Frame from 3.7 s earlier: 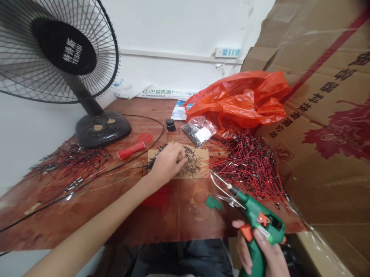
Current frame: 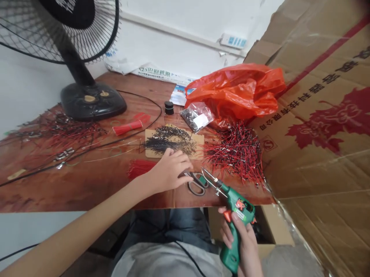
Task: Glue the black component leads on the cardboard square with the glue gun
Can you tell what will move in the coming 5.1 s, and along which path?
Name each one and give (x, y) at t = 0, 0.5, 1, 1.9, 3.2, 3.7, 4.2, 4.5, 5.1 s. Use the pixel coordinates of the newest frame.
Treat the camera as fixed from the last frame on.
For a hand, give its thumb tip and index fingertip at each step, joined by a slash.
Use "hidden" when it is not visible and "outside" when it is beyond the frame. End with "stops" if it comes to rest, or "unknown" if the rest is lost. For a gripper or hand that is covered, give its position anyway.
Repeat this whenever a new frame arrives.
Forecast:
green glue/soldering gun: (237, 209) (237, 213) (239, 214) hidden (271, 187) (247, 179) (231, 174) stops
scissors: (195, 181) (195, 181) (195, 181) (192, 183) (240, 183) (214, 177) stops
left hand: (193, 179)/(191, 171) (197, 186)/(191, 174) (197, 186)/(191, 174) (190, 172)/(184, 164) (235, 192)/(233, 184) (182, 139)/(187, 138) (183, 136)/(183, 137) (184, 136)/(183, 137) (181, 149)/(184, 150)

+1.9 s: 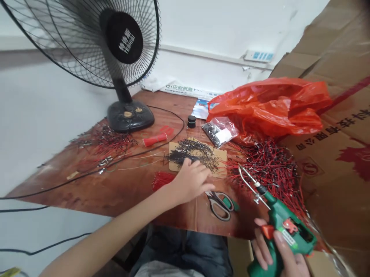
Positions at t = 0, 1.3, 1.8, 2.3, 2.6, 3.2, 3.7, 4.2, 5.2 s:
green glue/soldering gun: hidden (328, 228) (289, 211) (265, 200) (264, 198) (264, 198) (259, 195) stops
scissors: (217, 202) (276, 211) stops
small component with wire leads: hidden hidden hidden hidden hidden (206, 161) (207, 168) (205, 170) (201, 169)
left hand: (215, 190)/(207, 179) (268, 221)/(266, 211) (207, 152)/(211, 152) (206, 149)/(206, 150) (207, 149)/(205, 149) (205, 163)/(207, 163) (205, 168)/(205, 171) (204, 170)/(204, 172) (201, 170)/(202, 169)

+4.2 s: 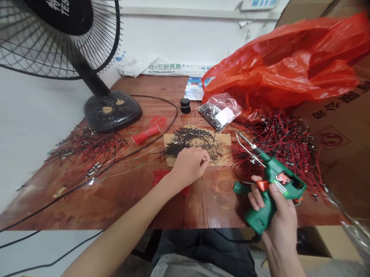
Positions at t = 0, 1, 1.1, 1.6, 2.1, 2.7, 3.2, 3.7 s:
green glue/soldering gun: (277, 183) (278, 181) (278, 180) (266, 179) (268, 180) (270, 179) (269, 178) (266, 176)
small component with wire leads: (208, 161) (203, 160) (203, 159) (184, 172) (189, 169) (204, 166) (203, 161) (202, 157)
left hand: (206, 161)/(206, 162) (203, 161)/(204, 160) (201, 158)/(203, 157) (183, 175)/(183, 178) (188, 174)/(186, 175) (200, 171)/(197, 173) (201, 165)/(197, 166) (200, 159)/(202, 159)
right hand: (269, 183)/(260, 177) (271, 184)/(262, 179) (270, 184)/(262, 179) (261, 185)/(252, 177) (263, 185)/(254, 179) (263, 184)/(255, 178) (263, 184)/(255, 178) (260, 182)/(254, 176)

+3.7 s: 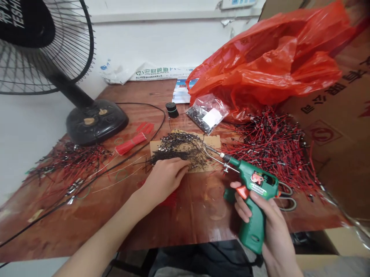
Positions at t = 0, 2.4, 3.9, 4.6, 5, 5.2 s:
green glue/soldering gun: (255, 183) hidden (253, 191) (250, 194) stops

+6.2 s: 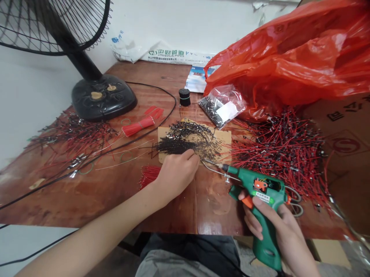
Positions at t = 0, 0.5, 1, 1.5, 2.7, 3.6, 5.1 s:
right hand: (254, 197)/(244, 196) (253, 197)/(246, 198) (253, 196)/(246, 200) (253, 197)/(250, 203) (253, 197)/(247, 199) (254, 197)/(250, 206) (260, 199)/(250, 195)

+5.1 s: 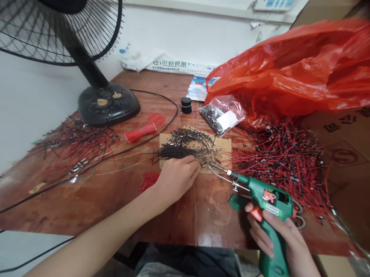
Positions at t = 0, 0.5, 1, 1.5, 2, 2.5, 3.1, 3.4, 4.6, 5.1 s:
green glue/soldering gun: (267, 204) (271, 204) (277, 207) (296, 212) (301, 213) (287, 208) (282, 206) (283, 206) (285, 207) (286, 208)
small component with wire leads: (201, 164) (200, 164) (202, 165) (236, 156) hidden hidden hidden hidden hidden hidden
small component with wire leads: hidden hidden hidden hidden hidden hidden (187, 139) (193, 144) (204, 166) (204, 164)
left hand: (197, 167)/(195, 171) (197, 166)/(195, 171) (198, 168)/(198, 170) (233, 157)/(232, 158) (215, 152)/(215, 149) (186, 147)/(187, 144) (186, 140)/(186, 140) (192, 146)/(193, 147) (202, 167)/(201, 170) (203, 167)/(201, 168)
right hand: (261, 209)/(251, 205) (267, 211)/(255, 206) (274, 213)/(262, 205) (295, 221)/(279, 215) (298, 224)/(285, 223) (284, 217)/(270, 212) (280, 216)/(268, 208) (282, 215)/(268, 205) (284, 216)/(272, 206) (284, 216)/(272, 206)

